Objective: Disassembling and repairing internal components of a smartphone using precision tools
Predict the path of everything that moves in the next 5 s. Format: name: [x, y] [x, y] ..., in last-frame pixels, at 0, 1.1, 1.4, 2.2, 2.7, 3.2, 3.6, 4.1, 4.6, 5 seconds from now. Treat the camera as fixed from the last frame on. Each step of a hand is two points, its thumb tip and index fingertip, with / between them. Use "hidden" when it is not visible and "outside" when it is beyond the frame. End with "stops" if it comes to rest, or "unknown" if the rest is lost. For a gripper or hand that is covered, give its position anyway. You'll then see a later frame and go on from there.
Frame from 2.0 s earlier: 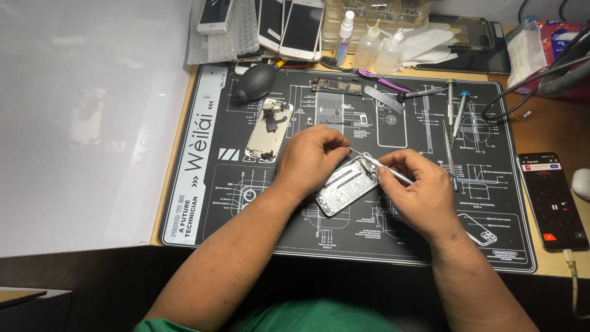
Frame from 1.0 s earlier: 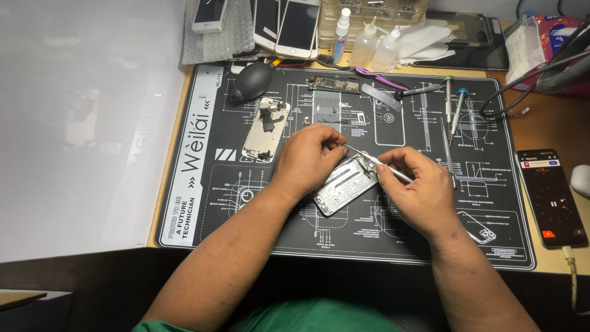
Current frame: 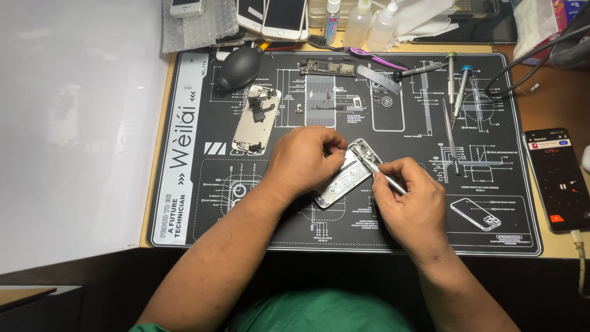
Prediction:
silver screwdriver with red cap: [385, 177] [383, 176] [385, 175] [420, 172] stops
left hand: [339, 155]/[342, 151] [340, 154]/[351, 141] [341, 155]/[351, 141] [343, 150]/[334, 150] [344, 147]/[338, 150] [346, 150]/[341, 149] [340, 150]/[339, 148] stops
right hand: [379, 172]/[382, 170] [369, 169]/[376, 165] [371, 165]/[375, 165] [414, 170]/[415, 167] stops

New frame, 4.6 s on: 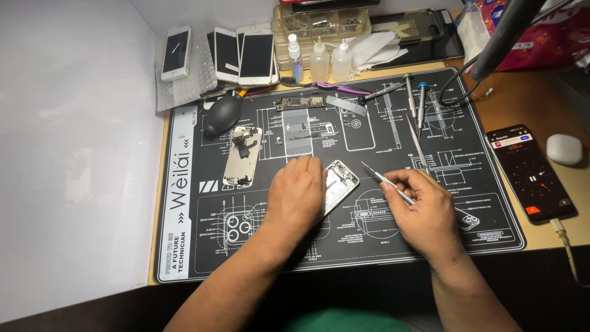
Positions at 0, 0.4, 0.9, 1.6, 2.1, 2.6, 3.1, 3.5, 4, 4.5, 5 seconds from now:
open silver phone housing: [332, 190] [332, 191] [336, 183] [302, 101] [315, 131] [325, 125] [331, 119] [327, 112] [323, 115] [319, 113] [332, 114]
silver screwdriver with red cap: [394, 187] [393, 187] [394, 190] [384, 142] [377, 107] [372, 113] [378, 107] [375, 121] [372, 128] [367, 138] [382, 115]
left hand: [324, 173]/[315, 175] [324, 174]/[316, 174] [326, 164]/[318, 169] [278, 82]/[289, 62] [291, 123]/[290, 91] [300, 121]/[298, 76] [321, 144]/[303, 76] [324, 141]/[291, 72] [309, 143]/[290, 73] [296, 132]/[284, 71] [308, 127]/[300, 77]
right hand: [387, 182]/[387, 178] [386, 182]/[387, 178] [386, 183]/[385, 177] [365, 115]/[360, 116] [352, 118]/[350, 107] [347, 125]/[346, 115] [353, 116]/[353, 105] [346, 129]/[347, 86] [342, 133]/[344, 93] [335, 137]/[341, 93] [353, 116]/[352, 84]

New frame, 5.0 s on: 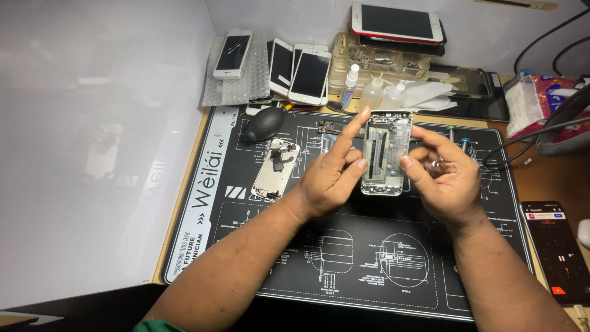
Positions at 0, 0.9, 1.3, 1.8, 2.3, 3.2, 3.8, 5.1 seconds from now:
open silver phone housing: [386, 153] [387, 150] [385, 149] [387, 149] [387, 150] [388, 151] [389, 149] [390, 165]
silver screwdriver with red cap: [435, 165] [420, 158] [417, 161] [417, 162] [417, 167] [418, 164] [419, 164] [433, 161]
left hand: [360, 160]/[366, 111] [360, 173]/[363, 113] [359, 171]/[362, 112] [356, 169]/[363, 114] [358, 172]/[365, 116] [357, 169]/[366, 117] [358, 169]/[365, 115] [358, 184]/[373, 125]
right hand: [405, 159]/[411, 128] [394, 175]/[404, 121] [390, 177]/[399, 123] [391, 175]/[393, 134] [393, 175]/[392, 144] [393, 175]/[393, 148] [392, 176]/[393, 147] [406, 152]/[409, 133]

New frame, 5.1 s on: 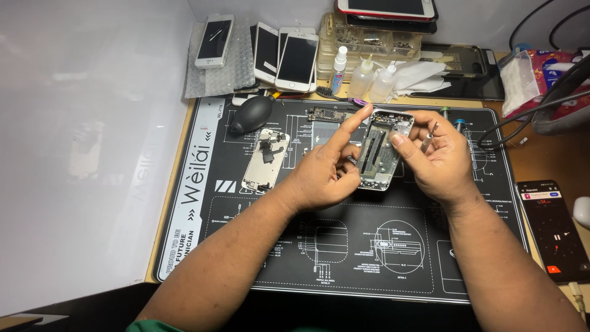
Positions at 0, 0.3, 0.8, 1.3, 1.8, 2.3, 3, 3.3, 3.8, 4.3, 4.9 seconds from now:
open silver phone housing: [382, 150] [375, 160] [364, 167] [358, 165] [357, 177] [357, 165] [353, 168] [351, 170] [351, 173] stops
silver screwdriver with red cap: [425, 145] [419, 147] [407, 150] [439, 124] [423, 168] stops
long metal tweezers: hidden hidden hidden hidden hidden [447, 187] [445, 139] [433, 146] [429, 138] [418, 162] [413, 163]
left hand: [349, 172]/[363, 110] [357, 159]/[361, 105] [350, 149]/[363, 120] [347, 145]/[358, 117] [360, 157]/[367, 145] [355, 145]/[360, 127] [344, 149]/[359, 121] [347, 150]/[362, 125] [356, 155]/[366, 133] stops
right hand: [398, 137]/[401, 117] [389, 147]/[390, 126] [380, 157]/[380, 131] [445, 131]/[434, 112] [421, 154]/[430, 141] [431, 164]/[463, 177] [446, 123]/[459, 119] [432, 129]/[451, 115] [409, 143]/[410, 136] [386, 158]/[386, 149] [382, 159]/[382, 150]

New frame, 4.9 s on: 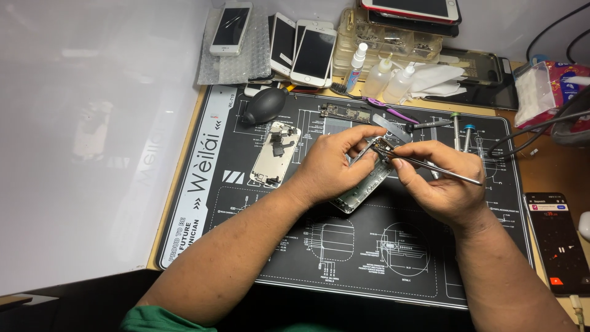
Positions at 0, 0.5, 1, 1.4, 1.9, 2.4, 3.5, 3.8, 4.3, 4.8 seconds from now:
open silver phone housing: [361, 175] [361, 175] [366, 173] [367, 174] [363, 170] [361, 170] [364, 172] [364, 172] [373, 170] [371, 175]
long metal tweezers: [431, 167] [430, 170] [424, 179] [426, 180] [439, 174] [437, 174] [447, 171] [445, 172] [449, 162] [443, 156]
left hand: [372, 156]/[384, 134] [372, 155]/[383, 133] [369, 155]/[379, 126] [370, 155]/[380, 126] [366, 155]/[385, 135] [366, 151]/[381, 131] [371, 155]/[383, 136] [371, 156]/[383, 137] [377, 161]/[397, 142] [374, 161]/[395, 141]
right hand: [399, 160]/[399, 151] [397, 162]/[396, 154] [390, 160]/[389, 156] [392, 160]/[394, 158] [406, 165]/[407, 157] [403, 165]/[403, 157] [410, 164]/[407, 155] [408, 165]/[406, 158] [411, 163]/[408, 156] [409, 159]/[409, 154]

